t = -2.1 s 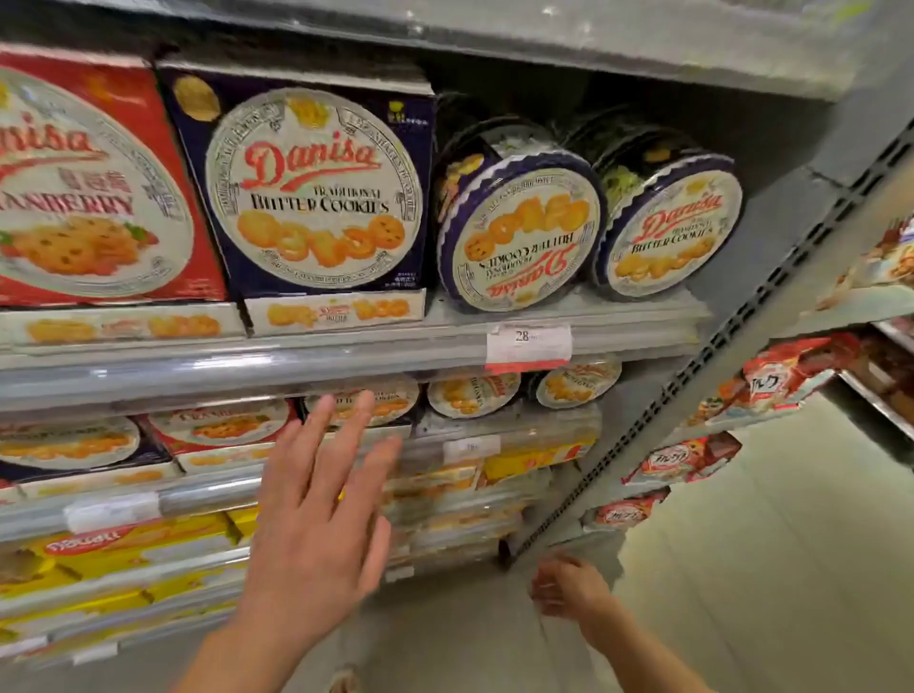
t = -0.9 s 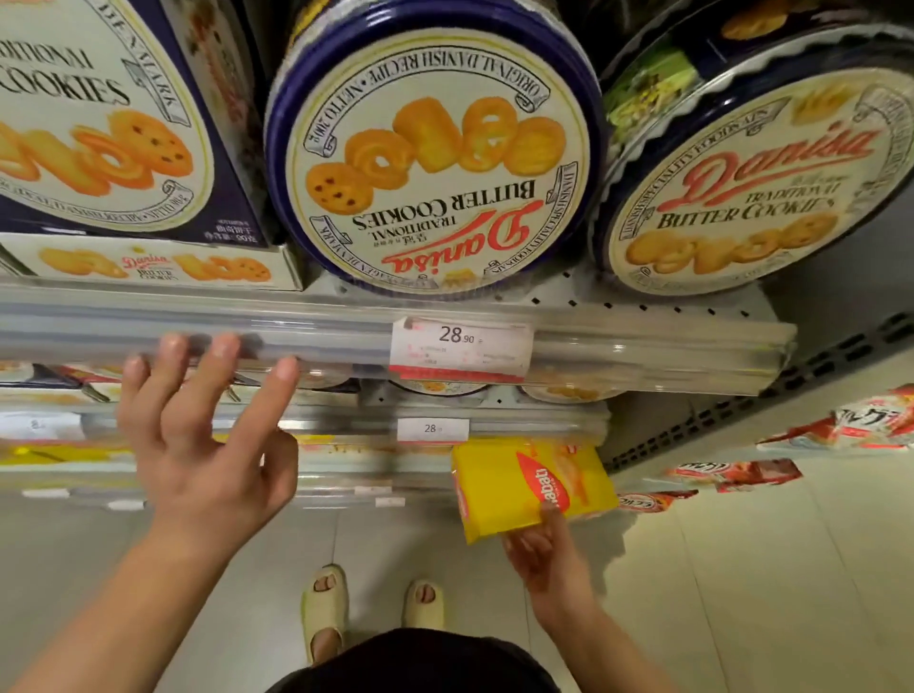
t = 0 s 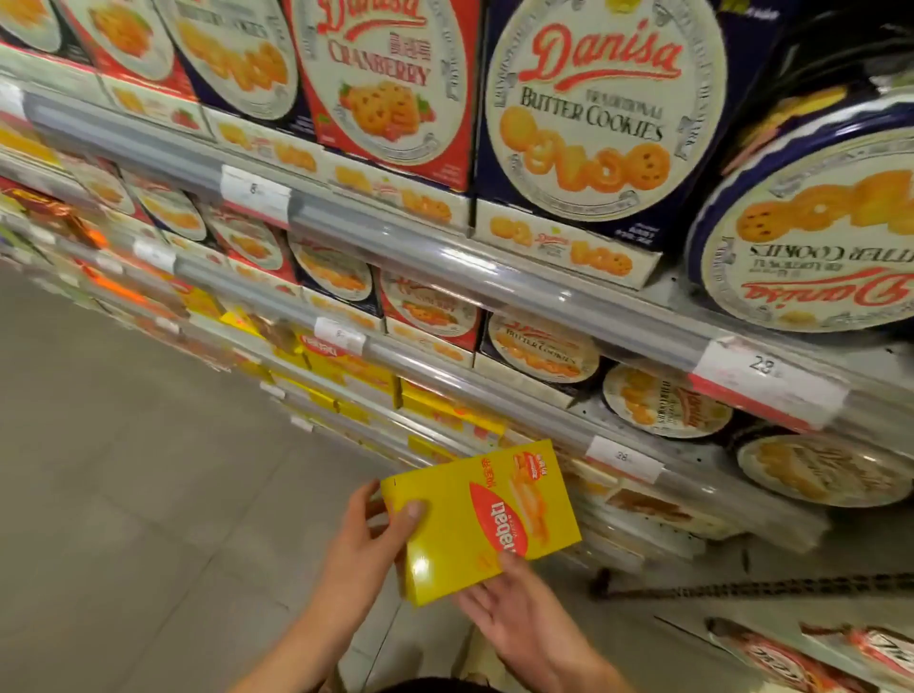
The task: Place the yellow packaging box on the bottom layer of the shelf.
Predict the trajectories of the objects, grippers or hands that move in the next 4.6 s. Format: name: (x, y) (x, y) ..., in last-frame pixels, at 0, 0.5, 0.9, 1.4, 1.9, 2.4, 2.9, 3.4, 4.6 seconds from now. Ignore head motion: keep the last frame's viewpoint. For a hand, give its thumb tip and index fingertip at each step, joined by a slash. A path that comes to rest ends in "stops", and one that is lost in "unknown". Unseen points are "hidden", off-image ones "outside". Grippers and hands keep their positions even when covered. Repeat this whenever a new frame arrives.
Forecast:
yellow Nabati wafer box: (481, 520) outside outside outside outside outside outside outside outside
brown and cream wafer box: hidden (250, 324) (250, 324) (250, 324) (250, 324) (251, 330) (251, 334) (245, 334) (163, 392)
left hand: (421, 506)/(395, 481) (127, 475)/(161, 435) (100, 432)/(150, 390) (88, 379)/(99, 367) (157, 314)/(167, 284) (195, 305)/(200, 285) (178, 335)/(189, 295) (184, 321)/(180, 298) (140, 362)/(159, 328)
right hand: (484, 563)/(464, 544) (259, 467)/(304, 431) (151, 441)/(260, 382) (160, 384)/(215, 341) (151, 369)/(232, 345) (188, 367)/(235, 331) (168, 364)/(221, 333) (180, 372)/(213, 338) (190, 343)/(233, 326)

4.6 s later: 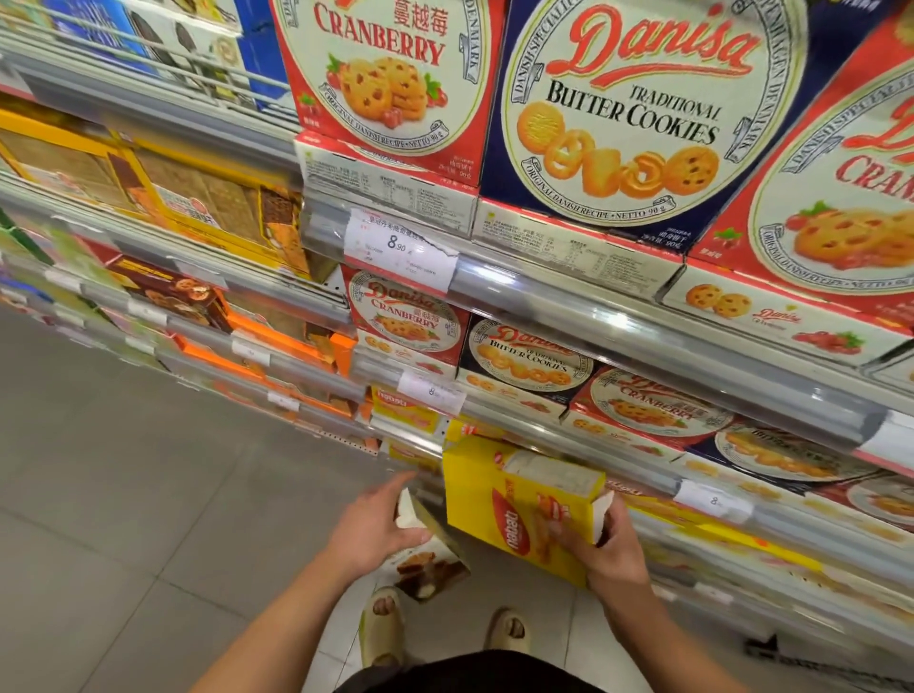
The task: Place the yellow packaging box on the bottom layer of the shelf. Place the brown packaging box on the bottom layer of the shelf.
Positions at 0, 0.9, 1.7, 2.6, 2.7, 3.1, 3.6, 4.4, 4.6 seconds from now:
yellow Nabati wafer box: (524, 507) (500, 482) (504, 458) (506, 455) stops
brown and cream wafer box: (426, 550) (442, 541) (465, 512) (465, 515) (466, 513) (468, 513) (467, 513) (570, 569) (665, 616)
left hand: (432, 534)/(419, 471) (455, 501)/(441, 449) (466, 470)/(448, 428) (469, 470)/(442, 416) (473, 468)/(441, 415) (486, 478)/(449, 414) (473, 474)/(455, 416) (566, 550)/(552, 517) (668, 587)/(661, 553)
right hand: (548, 530)/(573, 491) (527, 520)/(563, 491) (533, 490)/(551, 468) (546, 482)/(557, 469) (546, 487)/(561, 474) (550, 475)/(556, 464) (555, 479)/(557, 467) (623, 611)/(632, 583) outside/(759, 657)

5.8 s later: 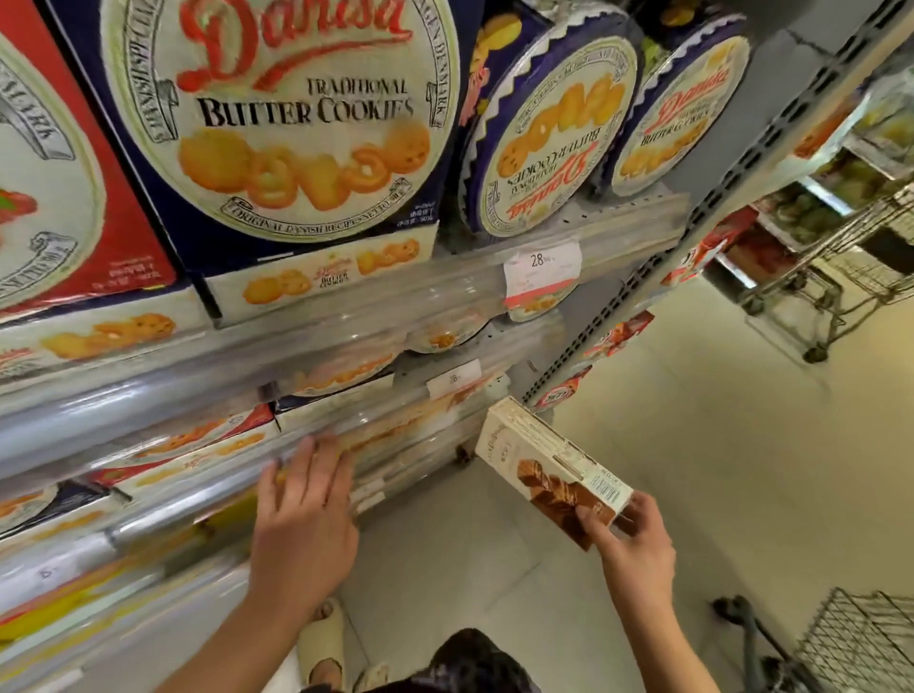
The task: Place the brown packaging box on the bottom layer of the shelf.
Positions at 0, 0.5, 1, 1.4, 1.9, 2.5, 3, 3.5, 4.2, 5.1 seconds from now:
brown and cream wafer box: (553, 472) (533, 420) (554, 405) (545, 396) (521, 433) (468, 488) (466, 482) (472, 467) (521, 407) (527, 367)
left hand: (341, 525)/(337, 460) (362, 488)/(346, 442) (466, 437)/(444, 413) (516, 413)/(495, 401) (500, 438)/(469, 454) (452, 513)/(416, 527) (448, 504)/(409, 515) (449, 491)/(423, 499) (473, 421)/(457, 406) (488, 419)/(478, 379)
right hand: (581, 511)/(610, 493) (560, 435)/(575, 418) (588, 412)/(590, 395) (579, 393)/(583, 369) (554, 400)/(547, 401) (500, 377)/(503, 386) (507, 389)/(500, 391) (522, 392)/(501, 373) (574, 391)/(561, 381) (570, 369)/(563, 351)

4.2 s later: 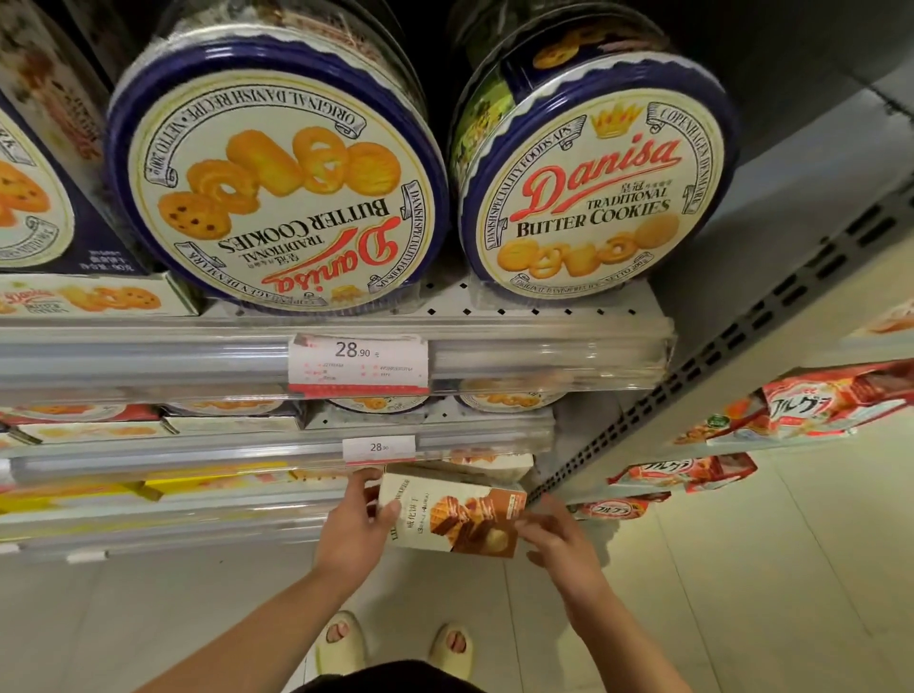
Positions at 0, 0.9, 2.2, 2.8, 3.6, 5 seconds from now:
brown and cream wafer box: (451, 512) (481, 470) (463, 478) (464, 475) (468, 481) (498, 460)
left hand: (395, 502)/(383, 478) (410, 508)/(417, 458) (401, 463)/(422, 465) (411, 466)/(420, 463) (421, 472)/(434, 460) (88, 556)/(37, 503)
right hand: (514, 523)/(524, 502) (526, 493)/(541, 465) (514, 475)/(525, 452) (500, 458)/(513, 450) (510, 462)/(526, 444) (362, 523)/(373, 454)

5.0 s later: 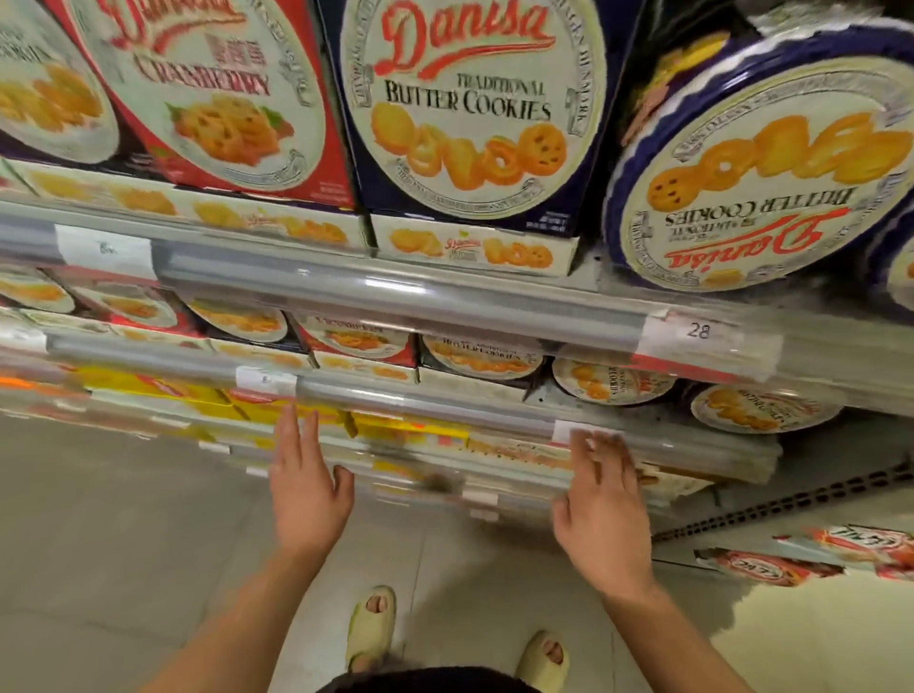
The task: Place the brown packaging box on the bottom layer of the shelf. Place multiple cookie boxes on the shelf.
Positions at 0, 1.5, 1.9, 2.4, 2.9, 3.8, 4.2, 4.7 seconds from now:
red Danisa cranberry cookie box: (354, 339) (372, 331) (379, 399) (352, 469) (284, 466) (152, 424) (130, 401) outside
blue Danisa butter cookie box: (31, 290) (31, 290) (31, 290) (31, 290) (31, 290) (3, 273) (53, 377) (96, 416)
left hand: (340, 468)/(313, 416) (279, 457)/(266, 386) (280, 448)/(263, 381) (132, 379)/(90, 309) (93, 344)/(75, 273) outside outside (54, 419)/(58, 383)
right hand: (564, 503)/(582, 441) (364, 350)/(372, 326) (385, 438)/(384, 380) (340, 522)/(350, 462) (252, 509)/(264, 454) (121, 459)/(92, 403) (114, 444)/(61, 384) outside

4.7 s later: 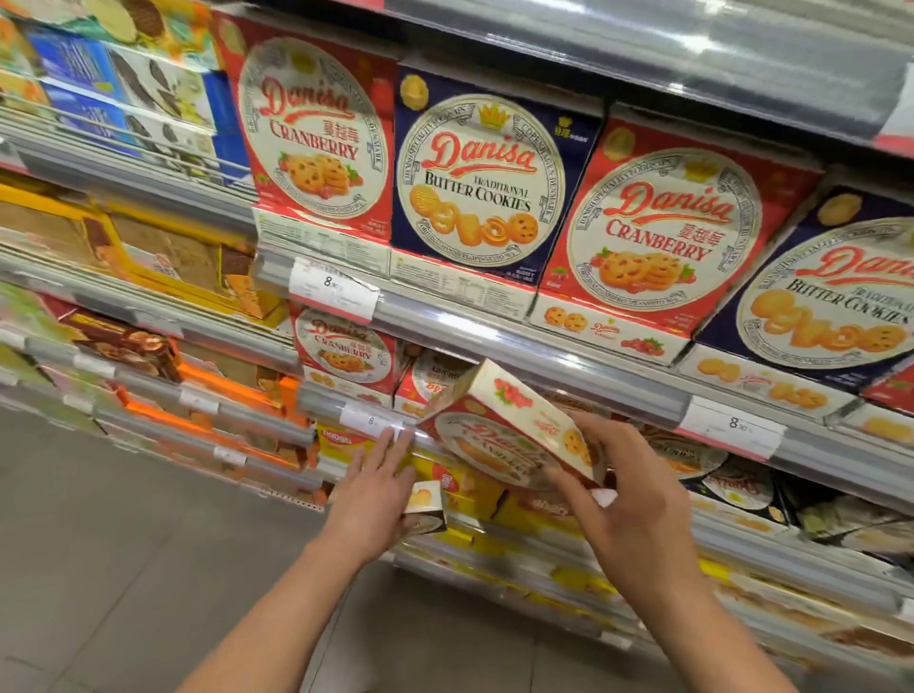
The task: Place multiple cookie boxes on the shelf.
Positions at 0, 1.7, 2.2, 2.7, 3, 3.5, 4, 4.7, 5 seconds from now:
red Danisa cranberry cookie box: (511, 433) (446, 383) stops
blue Danisa butter cookie box: (407, 509) (406, 509) (409, 512) (410, 516) (427, 514) (465, 530) (459, 556) (536, 575) (613, 596)
red Danisa cranberry cookie box: (541, 416) (541, 416) (542, 418) (539, 419) (563, 431) (545, 422) (546, 419) (558, 423) (558, 423)
left hand: (418, 517)/(413, 477) (411, 522)/(407, 497) (424, 524)/(409, 498) (422, 526)/(411, 499) (437, 521)/(425, 491) (480, 533)/(457, 491) (470, 562)/(446, 524) (547, 582)/(528, 546) (639, 615)/(622, 565)
right hand: (551, 474)/(568, 421) (493, 387)/(523, 411) (558, 401)/(567, 410) (548, 411)/(560, 422) (557, 520)/(532, 489) (572, 454)/(566, 393) (574, 407)/(583, 425) (573, 612)/(570, 534) (636, 622)/(644, 556)

